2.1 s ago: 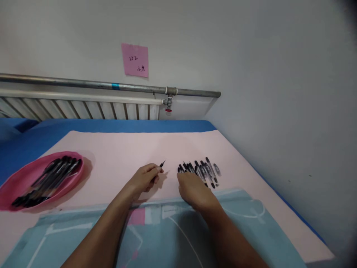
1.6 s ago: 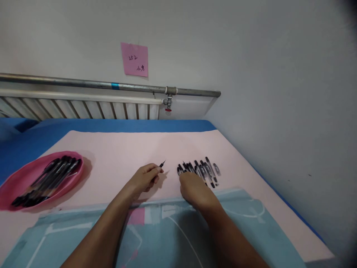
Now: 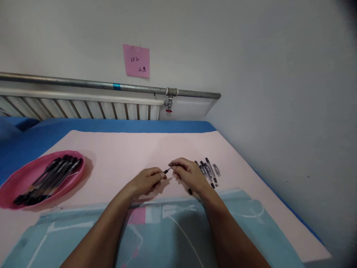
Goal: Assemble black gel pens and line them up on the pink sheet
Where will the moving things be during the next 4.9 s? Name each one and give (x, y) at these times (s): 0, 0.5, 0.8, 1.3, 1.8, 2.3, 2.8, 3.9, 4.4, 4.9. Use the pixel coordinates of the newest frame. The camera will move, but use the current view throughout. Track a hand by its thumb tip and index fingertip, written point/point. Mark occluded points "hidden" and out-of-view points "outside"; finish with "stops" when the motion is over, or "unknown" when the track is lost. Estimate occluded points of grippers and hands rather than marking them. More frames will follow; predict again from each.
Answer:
clear and black pen cap: hidden hidden hidden hidden hidden hidden hidden (179, 174) (174, 173) (175, 162)
right hand: (175, 168)/(169, 166) (171, 168)/(170, 167) (171, 168)/(171, 169) (170, 164)/(168, 167) (170, 164)/(167, 166) (170, 164)/(170, 170) (169, 164)/(166, 167) (182, 166)/(180, 168) (178, 175)/(176, 173) (176, 158)/(178, 158)

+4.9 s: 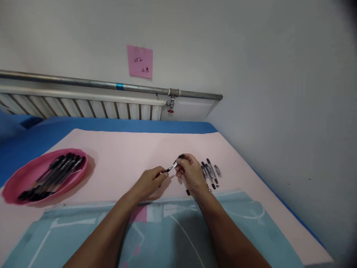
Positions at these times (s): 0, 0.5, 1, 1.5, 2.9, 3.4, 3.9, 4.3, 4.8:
black gel pen barrel: (165, 171) (164, 172) (163, 176) (152, 168) hidden hidden hidden hidden hidden
clear and black pen cap: (177, 162) (172, 165) (168, 172) (159, 163) hidden hidden hidden hidden hidden
black gel pen barrel: (187, 191) (187, 191) (187, 191) (187, 191) (187, 191) (175, 168) (161, 173) (164, 176) (165, 177)
thin pen refill: hidden hidden hidden hidden hidden hidden (186, 178) (182, 171) (172, 177)
left hand: (167, 173)/(166, 180) (168, 174)/(168, 178) (167, 178)/(167, 180) (155, 168)/(157, 171) (160, 159)/(162, 160) (167, 171)/(168, 173) (165, 163)/(164, 169) (168, 168)/(167, 174) (168, 169)/(165, 178)
right hand: (178, 158)/(180, 158) (172, 163)/(173, 163) (167, 168)/(169, 174) (163, 166)/(162, 170) (187, 170)/(184, 172) (178, 176)/(174, 171) (189, 164)/(185, 166) (183, 174)/(183, 173) (176, 180)/(173, 177)

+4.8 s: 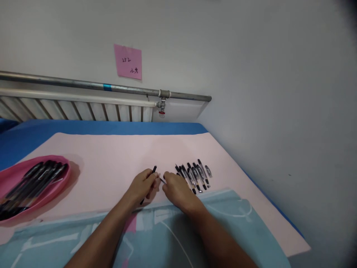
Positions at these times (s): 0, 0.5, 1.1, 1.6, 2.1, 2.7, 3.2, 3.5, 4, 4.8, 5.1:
black gel pen barrel: (149, 185) (159, 172) (162, 172) (162, 173) (160, 173) (160, 174) (160, 173) (160, 174) (160, 174) (166, 178) (163, 175)
thin pen refill: (163, 180) (185, 158) (181, 161) (180, 162) (163, 169) (164, 170) (163, 170) (164, 171) (163, 170) (169, 175) (166, 172)
clear and black pen cap: hidden (180, 181) (180, 181) (180, 181) (180, 181) (180, 181) (173, 177) (169, 179) (171, 181) stops
left hand: (158, 172)/(155, 182) (161, 173)/(166, 170) (162, 173)/(167, 171) (162, 174)/(167, 174) (161, 173)/(162, 182) (161, 174)/(164, 181) (162, 174)/(164, 181) (161, 174)/(164, 181) (161, 174)/(163, 182) (167, 180)/(167, 189) (163, 177)/(164, 185)
right hand: (167, 183)/(164, 180) (190, 155)/(191, 157) (186, 156)/(187, 158) (185, 158)/(185, 157) (166, 168)/(166, 168) (183, 168)/(180, 170) (177, 179)/(175, 179) (173, 177)/(172, 178) (187, 185)/(184, 187) (178, 166)/(176, 165) (170, 174)/(168, 171)

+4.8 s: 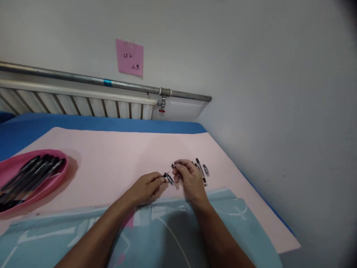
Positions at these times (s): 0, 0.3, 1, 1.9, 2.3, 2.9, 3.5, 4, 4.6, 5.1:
small pen tip cone: (173, 165) (169, 166) (164, 171) (165, 172) (165, 171) (166, 169) (166, 170) hidden hidden hidden
left hand: (165, 177)/(165, 186) (162, 174)/(162, 182) (162, 172)/(159, 182) (164, 177)/(163, 184) stops
right hand: (177, 164)/(174, 163) (168, 172)/(167, 168) (166, 175)/(163, 173) (167, 171)/(166, 172) (165, 171)/(164, 174) (166, 171)/(163, 169) (167, 173)/(162, 167) (166, 170)/(163, 171) (166, 170)/(163, 171) (164, 171)/(165, 177)

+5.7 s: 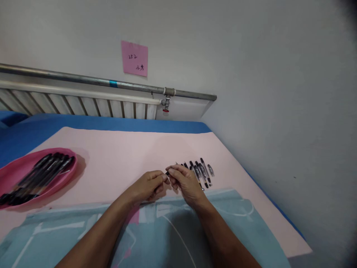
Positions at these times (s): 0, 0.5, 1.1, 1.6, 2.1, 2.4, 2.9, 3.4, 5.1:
clear and black pen cap: hidden hidden (173, 178) (168, 177) (175, 162) (179, 162) (176, 165) (166, 173) hidden
left hand: (168, 175)/(168, 183) (166, 176)/(164, 182) (161, 174)/(161, 179) (162, 176)/(161, 181) (164, 178)/(162, 184) (164, 177)/(163, 183) (164, 178)/(163, 184) (165, 177)/(165, 178) unknown
right hand: (170, 169)/(168, 172) (169, 168)/(170, 175) (177, 172)/(176, 175) (174, 181)/(171, 180) (175, 165)/(178, 157) (178, 163)/(182, 158) (176, 164)/(179, 160) (166, 173)/(168, 171) (187, 178)/(184, 178)

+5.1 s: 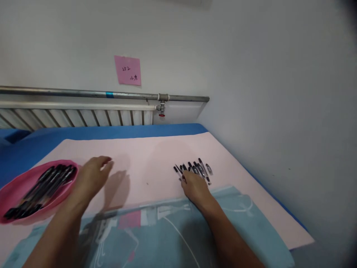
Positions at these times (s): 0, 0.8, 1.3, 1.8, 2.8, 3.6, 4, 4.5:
black gel pen barrel: (178, 174) (153, 181) (157, 187) (167, 179) (163, 174) (163, 174) (164, 175) (167, 180)
thin pen refill: (179, 170) (180, 170) (179, 174) (192, 163) (172, 162) (167, 169) (168, 170) (171, 178)
small pen tip cone: hidden hidden hidden (179, 179) (179, 179) (178, 176) (173, 174) (172, 175)
right hand: (186, 179)/(183, 179) (182, 176)/(179, 176) (187, 181)/(183, 178) (186, 165)/(189, 166) (183, 169)/(182, 168) (182, 178)/(180, 179) (175, 177)/(173, 176) (176, 176)/(171, 174)

